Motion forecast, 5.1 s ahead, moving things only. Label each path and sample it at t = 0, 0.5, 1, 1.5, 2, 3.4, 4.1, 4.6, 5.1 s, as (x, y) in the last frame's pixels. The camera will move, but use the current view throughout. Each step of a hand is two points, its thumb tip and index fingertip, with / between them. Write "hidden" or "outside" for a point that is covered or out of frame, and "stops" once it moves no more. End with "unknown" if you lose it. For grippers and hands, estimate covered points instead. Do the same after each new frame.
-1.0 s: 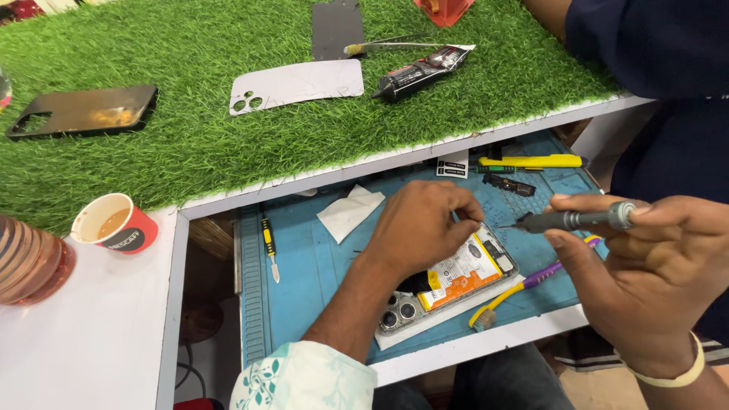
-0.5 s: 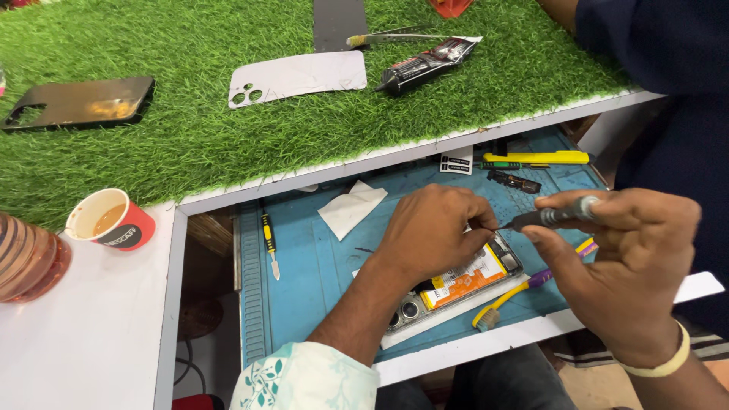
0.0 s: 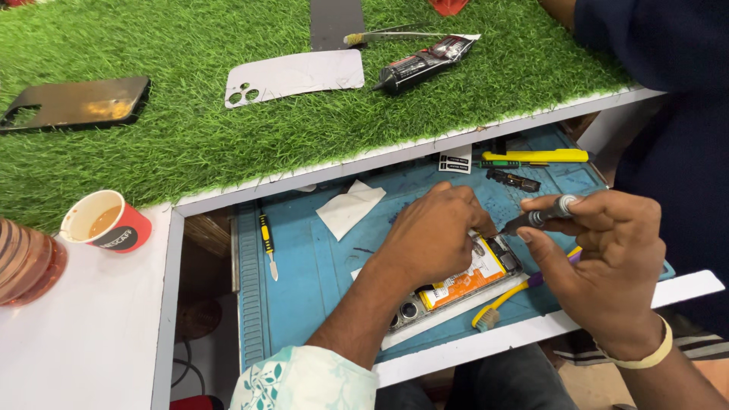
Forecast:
grey precision screwdriver: (538, 215) (526, 218) (525, 205) (523, 206) (511, 203) (509, 204) (507, 204) (520, 206) (519, 210)
left hand: (467, 246)/(493, 237) (462, 246)/(489, 237) (451, 228)/(468, 216) (448, 216)/(462, 208) (461, 232)/(489, 234) (449, 204)/(457, 211) (447, 209)/(453, 218) (455, 203)/(466, 192) (341, 173)/(339, 121)
right hand: (528, 230)/(585, 199) (517, 234)/(563, 202) (513, 219)/(558, 182) (500, 218)/(547, 175) (512, 217)/(546, 175) (503, 226)/(540, 177) (496, 225)/(533, 177) (494, 224)/(543, 177) (506, 226)/(551, 184)

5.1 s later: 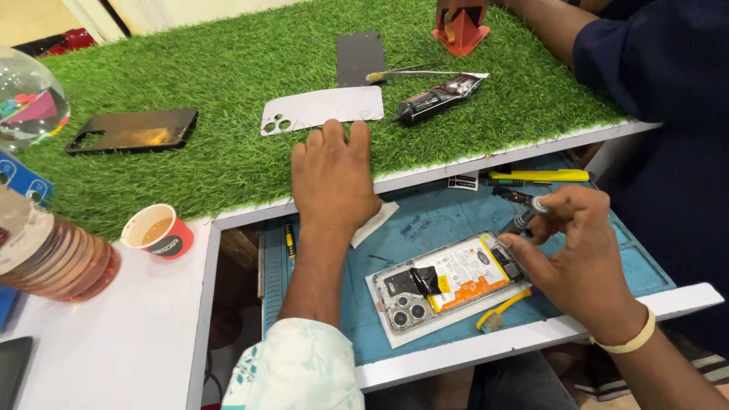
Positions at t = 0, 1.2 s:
grey precision screwdriver: (521, 222) (506, 207)
right hand: (509, 238)/(549, 198) (498, 228)/(529, 185)

